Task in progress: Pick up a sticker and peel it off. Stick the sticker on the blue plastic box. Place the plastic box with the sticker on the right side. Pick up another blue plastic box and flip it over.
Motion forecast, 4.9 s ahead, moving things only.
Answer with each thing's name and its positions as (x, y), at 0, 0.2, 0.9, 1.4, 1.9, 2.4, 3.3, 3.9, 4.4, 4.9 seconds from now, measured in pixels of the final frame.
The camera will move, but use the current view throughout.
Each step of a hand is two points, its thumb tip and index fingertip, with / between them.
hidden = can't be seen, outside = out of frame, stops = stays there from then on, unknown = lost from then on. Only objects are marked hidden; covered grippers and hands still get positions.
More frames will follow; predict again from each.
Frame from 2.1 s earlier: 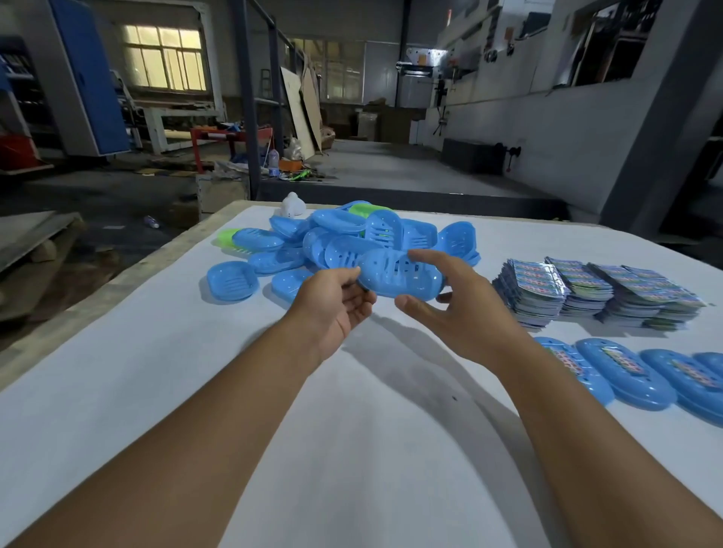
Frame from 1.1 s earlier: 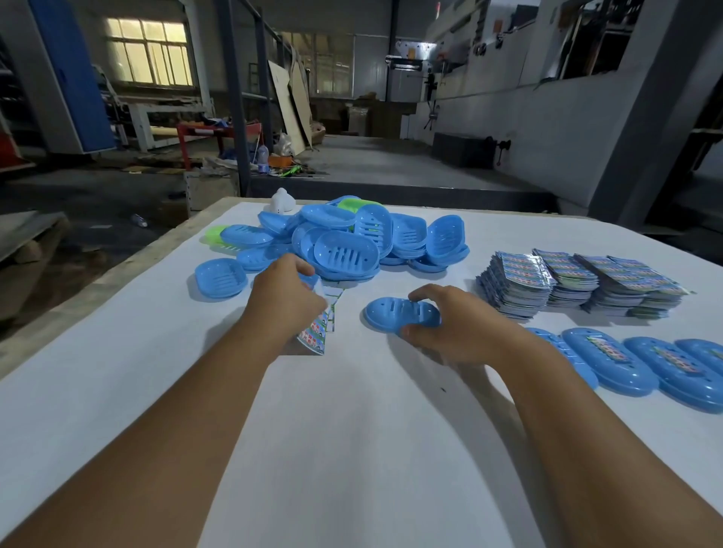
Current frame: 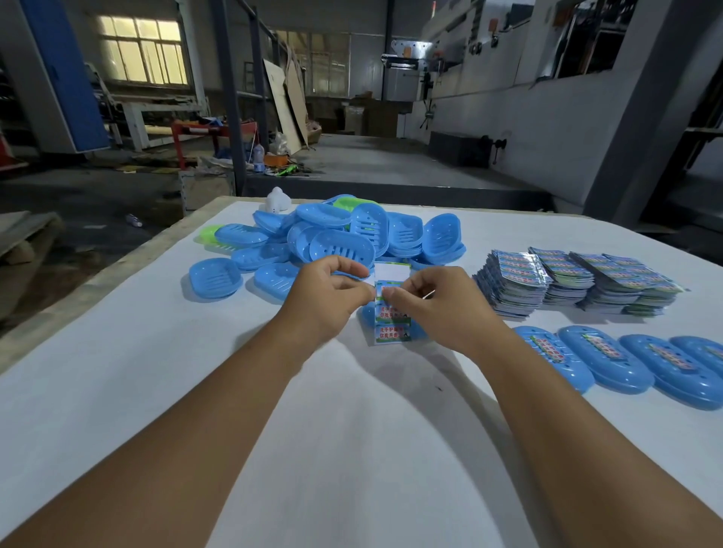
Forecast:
blue plastic soap box: (393, 321) (393, 321) (393, 321) (393, 321) (393, 321) (393, 321) (393, 321) (413, 319) (547, 378) (569, 362)
blue plastic soap box: (278, 280) (278, 280) (278, 280) (278, 280) (278, 280) (278, 280) (278, 280) (278, 280) (278, 280) (315, 264)
sticker sheet: (391, 303) (390, 305) (344, 308) (327, 311) (303, 314) stops
small colorful sticker: hidden hidden (401, 298) (398, 296) (391, 291) (392, 284) (404, 309) hidden hidden hidden
left hand: (373, 289)/(365, 277) (377, 291)/(368, 280) (328, 278)/(336, 281) (326, 282)/(323, 286) (386, 287)/(392, 292) (379, 279)/(379, 287) (390, 303)/(378, 316) (364, 275)/(365, 285) (375, 284)/(372, 288) (288, 289)/(304, 270)
right hand: (383, 289)/(402, 305) (382, 287)/(391, 308) (424, 295)/(440, 309) (416, 292)/(425, 309) (396, 284)/(397, 300) (407, 278)/(413, 299) (412, 302)/(429, 320) (392, 326)/(388, 288) (508, 343)/(488, 328) (473, 322)/(448, 308)

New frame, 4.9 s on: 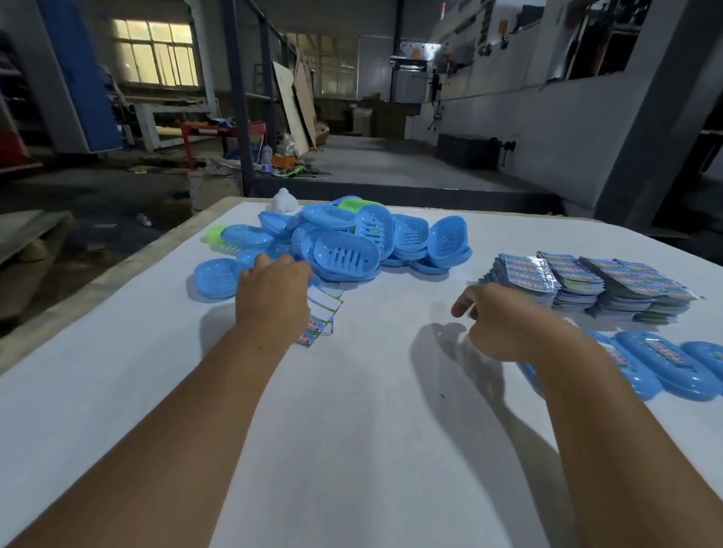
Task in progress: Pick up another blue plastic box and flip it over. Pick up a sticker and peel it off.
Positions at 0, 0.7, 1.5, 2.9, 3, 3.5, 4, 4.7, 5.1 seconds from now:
blue plastic soap box: (312, 269) (358, 248) (409, 317) (404, 325) stops
sticker sheet: (317, 316) (317, 316) (325, 314) (374, 287) (373, 285) (373, 283) (376, 288) (384, 282) (386, 288)
left hand: (290, 290)/(307, 271) (337, 248)/(333, 246) (321, 308)/(299, 294) (369, 261)/(380, 285) (370, 264)/(379, 287) (375, 267)/(387, 286) (363, 272)/(381, 288) (370, 292)/(378, 307) (383, 297)/(391, 308)
right hand: (477, 326)/(452, 312) (384, 286)/(404, 230) (413, 333)/(412, 304) (391, 292)/(390, 288) (390, 292)/(390, 288) (391, 290)/(391, 284) (398, 294)/(401, 282) (394, 293)/(403, 298) (392, 288)/(384, 306)

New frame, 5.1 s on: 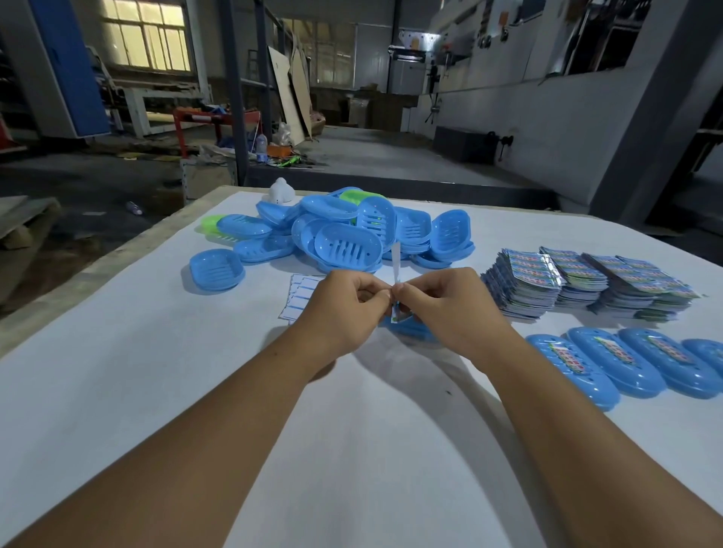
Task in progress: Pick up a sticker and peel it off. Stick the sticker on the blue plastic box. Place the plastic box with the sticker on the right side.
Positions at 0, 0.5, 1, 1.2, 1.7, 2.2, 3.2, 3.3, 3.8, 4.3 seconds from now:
blue plastic soap box: (411, 324) (411, 324) (411, 324) (411, 324) (411, 324) (411, 324) (411, 324) (431, 319) (518, 374) (565, 376)
sticker sheet: (396, 282) (366, 279) hidden hidden hidden (308, 316) (308, 316) (308, 316) (308, 316) hidden
small colorful sticker: hidden (406, 287) (401, 290) (398, 289) (392, 276) (412, 285) (414, 305) hidden hidden hidden
left hand: (388, 292)/(396, 303) (341, 276)/(335, 301) (337, 279)/(332, 279) (400, 284)/(401, 296) (387, 275)/(383, 286) (401, 272)/(392, 297) (405, 288)/(391, 292) (395, 275)/(391, 284) (375, 267)/(370, 279) (367, 274)/(362, 282)
right hand: (397, 283)/(389, 301) (421, 283)/(415, 305) (419, 290)/(422, 308) (408, 286)/(416, 304) (399, 282)/(391, 294) (424, 275)/(437, 303) (422, 298)/(447, 286) (408, 300)/(425, 272) (451, 355)/(487, 350) (509, 333)/(479, 312)

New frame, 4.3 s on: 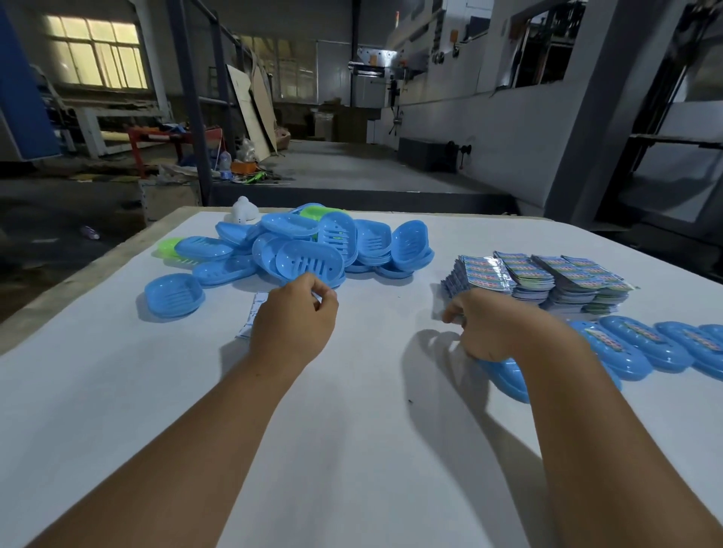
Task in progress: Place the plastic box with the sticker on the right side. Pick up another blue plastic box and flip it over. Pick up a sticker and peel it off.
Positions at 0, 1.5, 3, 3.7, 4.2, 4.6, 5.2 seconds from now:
blue plastic soap box: (511, 375) (524, 366) stops
blue plastic soap box: (174, 295) (362, 317) (359, 330) stops
sticker sheet: hidden (288, 327) (340, 285) (330, 289) (305, 290) (254, 324) (254, 324)
left hand: (328, 289)/(324, 298) (285, 304)/(272, 311) (325, 306)/(327, 321) (336, 312)/(340, 323) (289, 299)/(279, 320) (263, 313)/(241, 324) (349, 298)/(348, 310)
right hand: (467, 336)/(440, 318) (358, 320)/(372, 291) (362, 289)/(361, 286) (337, 310)/(351, 328) (376, 305)/(394, 322) (376, 307)/(402, 325) (358, 300)/(371, 314)

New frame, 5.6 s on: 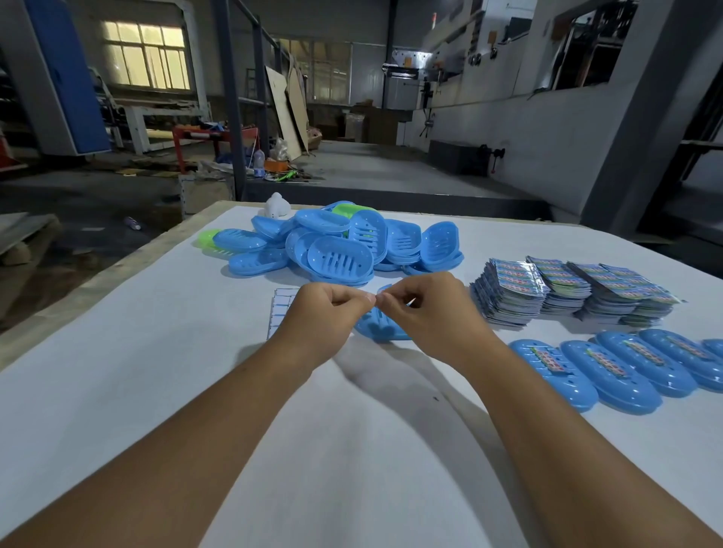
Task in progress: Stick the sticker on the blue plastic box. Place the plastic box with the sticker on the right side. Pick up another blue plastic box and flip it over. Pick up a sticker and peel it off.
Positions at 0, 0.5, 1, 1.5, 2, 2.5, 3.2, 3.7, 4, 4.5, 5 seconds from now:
blue plastic soap box: (384, 323) (384, 323) (384, 323) (384, 323) (446, 351) (541, 378) (569, 377) stops
blue plastic soap box: (340, 259) (340, 259) (340, 259) (340, 259) (340, 259) (340, 259) (350, 258) (393, 272) (389, 328) (390, 329) (381, 332)
small colorful sticker: (376, 297) (387, 293) (394, 309) (392, 311) hidden hidden hidden hidden hidden hidden hidden
left hand: (370, 293)/(378, 299) (373, 288)/(374, 298) (380, 307)/(367, 321) (389, 307)/(372, 321) (362, 292)/(359, 294) (353, 284)/(356, 276) (358, 256)/(353, 255) (356, 269)/(366, 279) (388, 335)/(387, 300) (392, 343)/(385, 313) (397, 316)/(389, 302)
right hand: (380, 295)/(386, 313) (403, 286)/(409, 306) (402, 300)/(417, 323) (396, 304)/(413, 313) (405, 346)/(428, 331) (508, 349)/(492, 334) (438, 308)/(437, 286) (398, 296)/(410, 259) (401, 345)/(399, 310) (499, 286)/(507, 281) (511, 282)/(514, 303)

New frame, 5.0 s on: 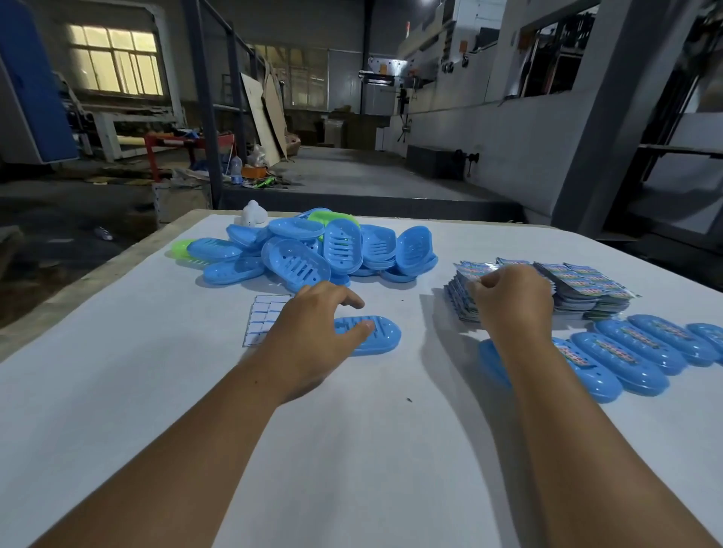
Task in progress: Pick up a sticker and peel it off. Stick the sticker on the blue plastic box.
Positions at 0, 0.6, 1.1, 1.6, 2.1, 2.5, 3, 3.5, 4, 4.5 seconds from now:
sticker sheet: (477, 273) (343, 287) (376, 320) (378, 331) (346, 325) (289, 336) hidden hidden hidden (258, 339)
small colorful sticker: hidden hidden hidden hidden (371, 292) (377, 300) (364, 301) (362, 289) (365, 302) (360, 323)
left hand: (371, 320)/(363, 306) (328, 280)/(333, 296) (346, 287)/(348, 302) (358, 293)/(359, 305) (318, 287)/(317, 307) (271, 295)/(258, 298) (363, 293)/(367, 300) (355, 277)/(354, 289) (357, 291)/(352, 304) (346, 322)/(340, 334)
right hand: (480, 283)/(483, 303) (328, 322)/(345, 317) (381, 281)/(399, 284) (362, 287)/(365, 305) (388, 285)/(386, 308) (390, 294)/(391, 315) (374, 298)/(378, 314) (367, 285)/(362, 298) (376, 293)/(394, 322) (375, 315)/(385, 333)

